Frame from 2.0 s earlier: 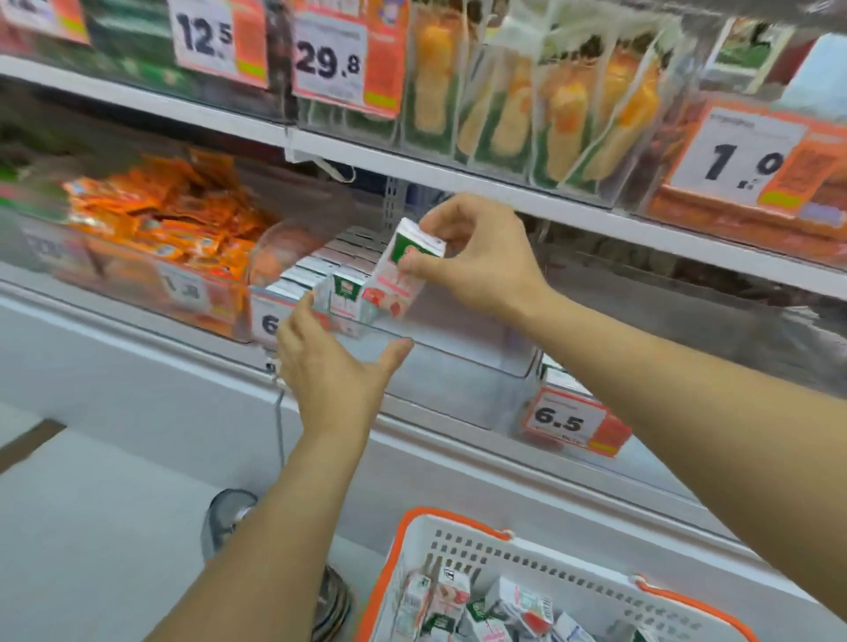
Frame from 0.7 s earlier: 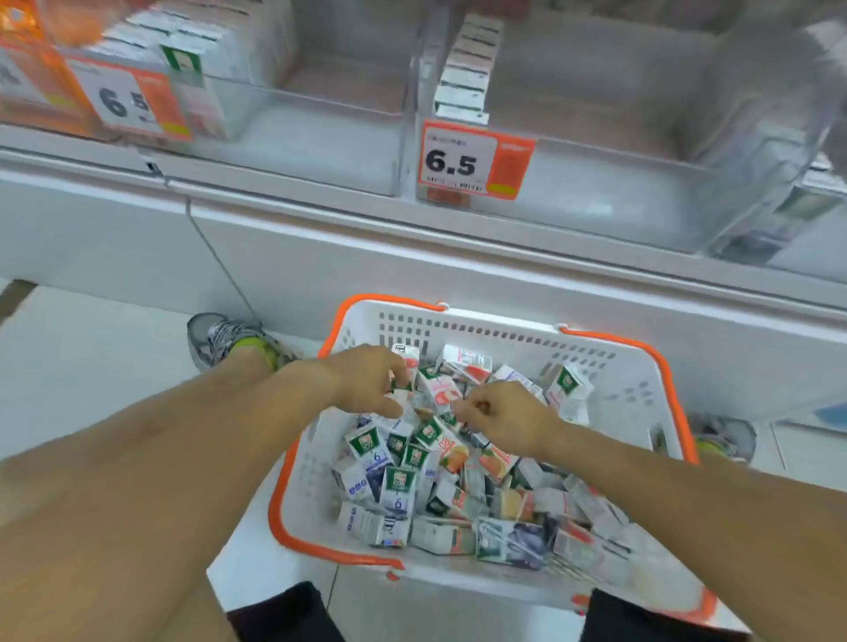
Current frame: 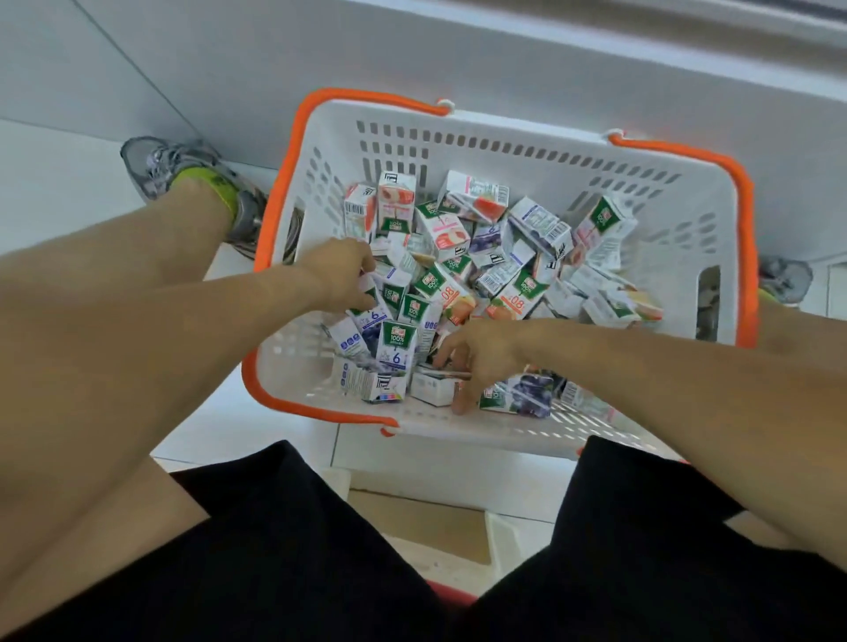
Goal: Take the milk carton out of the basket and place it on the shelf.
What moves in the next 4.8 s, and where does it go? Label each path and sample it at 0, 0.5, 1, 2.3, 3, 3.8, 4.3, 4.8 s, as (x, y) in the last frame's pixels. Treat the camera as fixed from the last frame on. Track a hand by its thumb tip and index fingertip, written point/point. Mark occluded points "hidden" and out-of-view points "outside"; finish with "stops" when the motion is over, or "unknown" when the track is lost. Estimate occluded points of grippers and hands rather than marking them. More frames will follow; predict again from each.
purple grape drink carton: (377, 304) (418, 234) outside hidden hidden hidden outside outside
orange drink carton: (441, 387) (446, 324) (657, 52) outside outside stops
left hand: (375, 302)/(366, 272) (419, 223)/(391, 213) outside unknown
right hand: (447, 407)/(433, 364) (457, 344)/(454, 313) outside/(562, 43) outside unknown

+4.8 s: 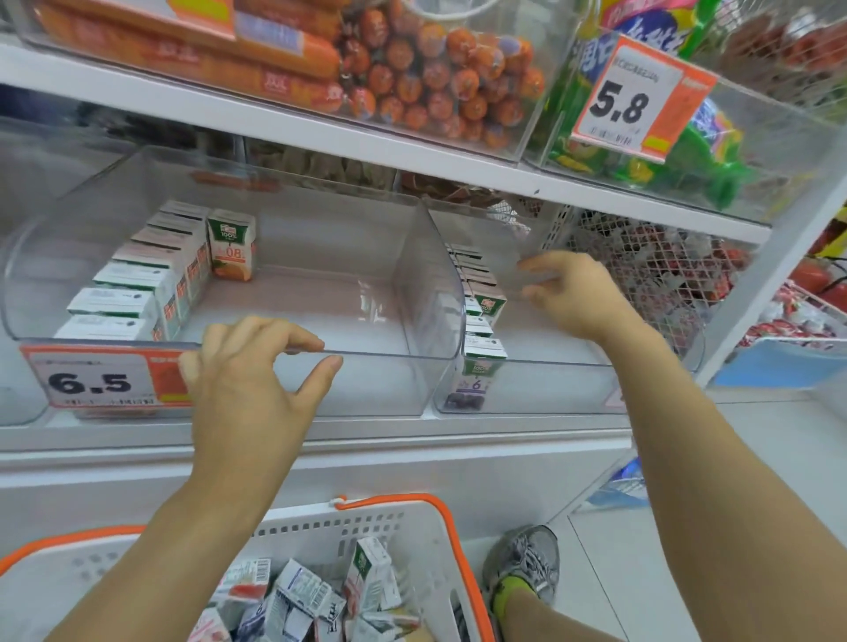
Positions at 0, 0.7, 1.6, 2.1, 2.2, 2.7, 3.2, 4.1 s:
purple grape drink carton: hidden hidden outside outside (205, 630) outside (23, 473) (144, 534)
orange drink carton: hidden hidden outside (333, 630) (324, 600) (242, 561) (259, 253) (238, 255)
left hand: (338, 362)/(319, 354) outside outside (213, 622)/(214, 618) (205, 575)/(218, 580) (146, 593)/(175, 591) (26, 450)/(86, 444) (166, 492)/(155, 487)
right hand: (527, 290)/(521, 268) outside outside outside/(321, 604) (352, 640)/(317, 573) (271, 566)/(236, 523) (236, 276)/(286, 217) (232, 257)/(228, 227)

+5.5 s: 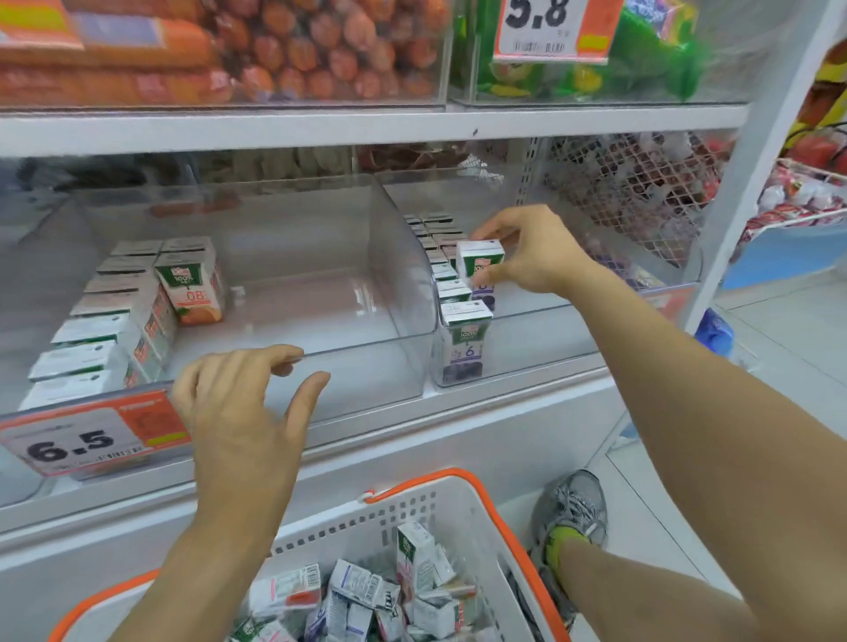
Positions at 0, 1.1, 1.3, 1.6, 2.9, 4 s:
peach drink carton: hidden outside outside (266, 637) (90, 565) (325, 476)
purple grape drink carton: (364, 585) (358, 586) (360, 580) (372, 573) (229, 503) (511, 270)
left hand: (322, 376)/(295, 358) outside outside (298, 623)/outside (163, 560)/(181, 508) (341, 467)/(350, 452)
right hand: (468, 284)/(473, 244) (382, 618)/(373, 582) (363, 638)/(360, 568) (370, 592)/(373, 560) (156, 630)/(239, 516) (498, 296)/(522, 251)

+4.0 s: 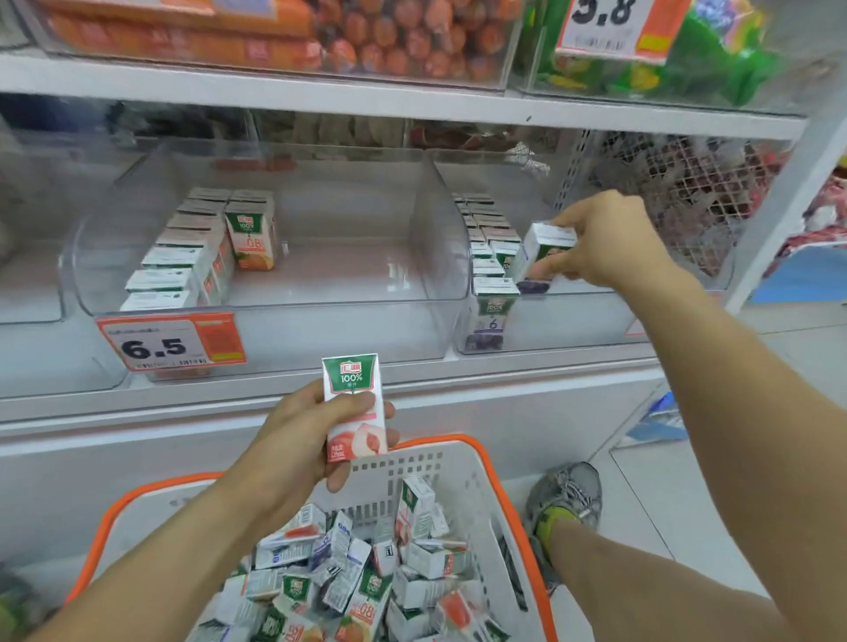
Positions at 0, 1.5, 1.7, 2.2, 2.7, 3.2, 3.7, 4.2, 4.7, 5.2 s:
peach drink carton: (353, 406) outside outside outside hidden hidden hidden hidden hidden hidden
purple grape drink carton: (543, 257) hidden hidden hidden hidden hidden hidden (524, 281) stops
purple grape drink carton: outside outside outside outside outside outside outside (203, 475) (208, 504) (215, 585)
purple grape drink carton: outside outside outside outside outside outside outside (304, 466) (263, 466) (272, 565)
left hand: (368, 402)/(376, 393) outside outside outside outside outside outside (212, 459)/(228, 456) (221, 400)/(273, 437) (277, 524)/(277, 497)
right hand: (526, 277)/(555, 239) outside outside outside outside outside outside/(342, 620) (252, 450)/(275, 453) (235, 507)/(265, 430) (269, 589)/(219, 476)

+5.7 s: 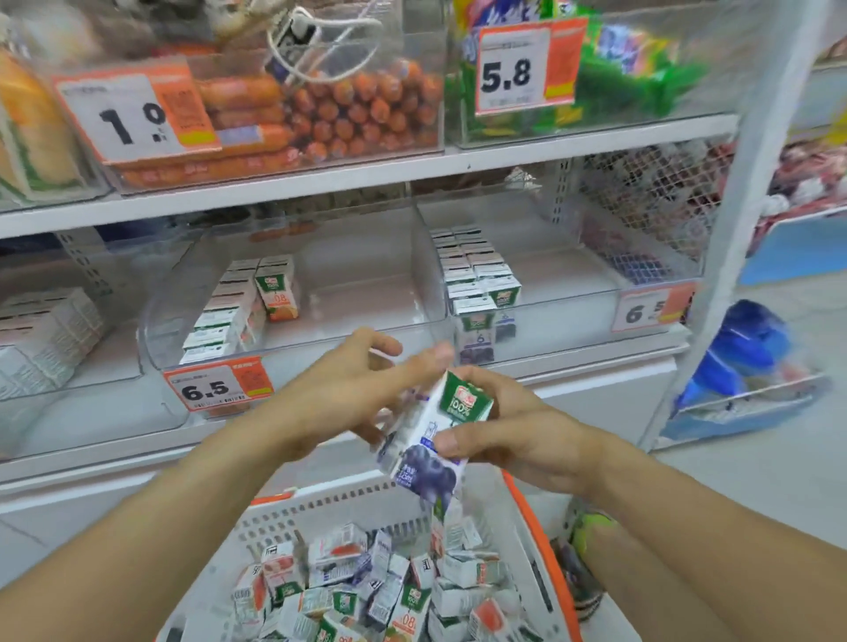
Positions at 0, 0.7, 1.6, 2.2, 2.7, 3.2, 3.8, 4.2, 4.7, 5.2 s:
purple grape drink carton: (401, 434) (523, 220) (485, 240) hidden hidden hidden hidden hidden hidden hidden
purple grape drink carton: (441, 437) (519, 246) (494, 247) stops
orange drink carton: hidden hidden hidden outside outside (288, 588) (227, 469) (210, 485) (221, 489) (239, 257)
orange drink carton: hidden hidden hidden outside outside (376, 597) (244, 421) (231, 451) (244, 494) (260, 281)
left hand: (458, 350)/(416, 355) (488, 323)/(442, 241) (479, 316)/(430, 249) outside/(337, 617) outside/(329, 603) (303, 596)/(286, 567) (222, 429)/(258, 451) (242, 443)/(268, 457) (253, 460)/(253, 448) (194, 367)/(102, 321)
right hand: (441, 453)/(420, 396) (515, 260)/(515, 209) (543, 279)/(531, 273) outside/(417, 637) outside (388, 605)/(382, 562) (264, 452)/(281, 405) (237, 505)/(246, 409) (254, 517)/(237, 461) (240, 311)/(270, 265)

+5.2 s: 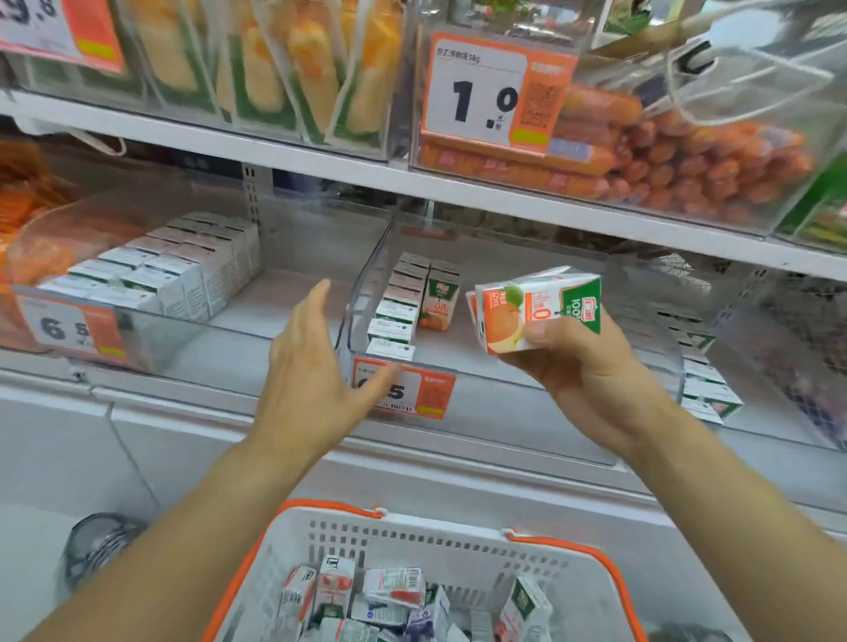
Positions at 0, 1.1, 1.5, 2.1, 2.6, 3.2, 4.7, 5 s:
orange drink carton: (523, 278) (446, 294) (446, 294) (446, 294) (446, 294) (446, 294) hidden hidden
orange drink carton: (540, 314) (437, 331) stops
purple grape drink carton: (431, 620) (431, 620) (431, 620) (436, 617) outside (426, 500) (180, 386) (378, 458)
peach drink carton: (523, 609) (523, 609) (523, 609) (524, 608) (516, 609) (551, 465) (270, 255) (270, 255)
left hand: (397, 366)/(327, 283) (392, 352)/(351, 301) (437, 558)/(425, 548) outside/(419, 609) (475, 641)/(467, 631) (475, 480)/(481, 499) (191, 393)/(185, 358) (396, 473)/(395, 437)
right hand: (520, 342)/(518, 290) (524, 343)/(527, 324) (548, 617)/(547, 610) (532, 626)/(544, 602) (519, 610)/(533, 586) (586, 477)/(561, 446) (222, 252)/(219, 250) (381, 444)/(383, 409)

